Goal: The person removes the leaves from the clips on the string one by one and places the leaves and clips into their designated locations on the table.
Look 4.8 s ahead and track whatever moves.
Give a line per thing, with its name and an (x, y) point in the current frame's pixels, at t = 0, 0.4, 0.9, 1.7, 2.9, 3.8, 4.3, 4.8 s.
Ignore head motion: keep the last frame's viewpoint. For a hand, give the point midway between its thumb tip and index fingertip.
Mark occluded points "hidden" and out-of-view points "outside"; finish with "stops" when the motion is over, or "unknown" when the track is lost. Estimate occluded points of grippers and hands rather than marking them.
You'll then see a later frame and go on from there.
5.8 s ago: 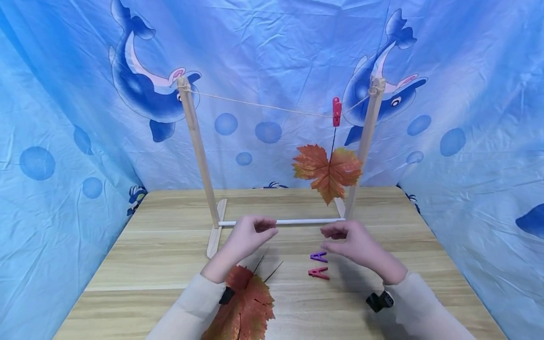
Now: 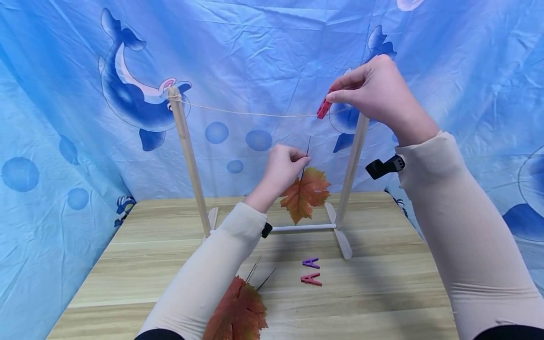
orange maple leaf: (303, 194) (295, 203) (287, 211) (283, 214) (266, 230) (250, 249) (241, 263) (235, 274)
red clothespin: (325, 108) (324, 113) (324, 119) (326, 110) (319, 144) (312, 180) (309, 198) (308, 213)
left hand: (307, 158) (301, 167) (292, 175) (288, 177) (274, 193) (259, 212) (249, 221) (242, 231)
right hand: (324, 93) (324, 100) (326, 110) (328, 94) (319, 135) (310, 177) (305, 194) (305, 212)

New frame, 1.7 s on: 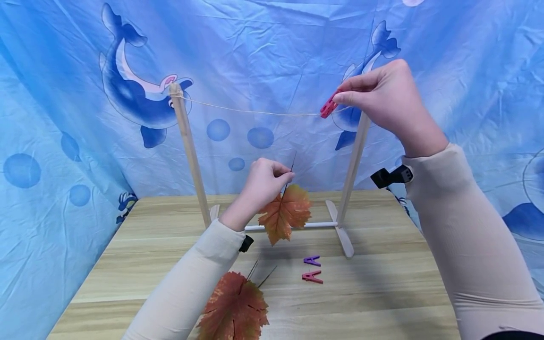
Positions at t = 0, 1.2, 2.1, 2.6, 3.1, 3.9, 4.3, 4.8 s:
orange maple leaf: (285, 212) (267, 228) (251, 248) (242, 262) (236, 273) (226, 292) (223, 298) (221, 303)
red clothespin: (329, 108) (322, 142) (314, 179) (311, 197) (310, 211) (306, 244) (303, 256) (304, 268)
left hand: (290, 175) (275, 192) (260, 211) (251, 220) (243, 229) (233, 247) (230, 254) (230, 261)
right hand: (332, 91) (322, 133) (312, 175) (307, 193) (306, 211) (306, 247) (304, 260) (303, 272)

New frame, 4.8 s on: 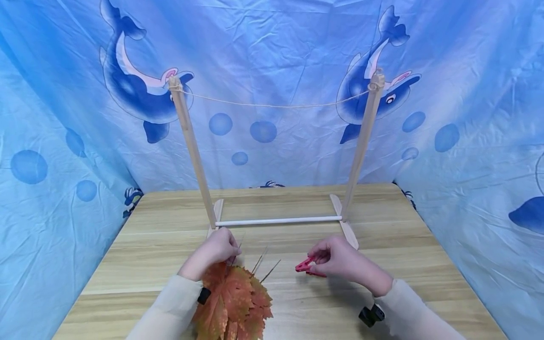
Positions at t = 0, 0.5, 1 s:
red clothespin: (306, 264) (305, 278) (308, 283)
right hand: (305, 268) (307, 284) (308, 289)

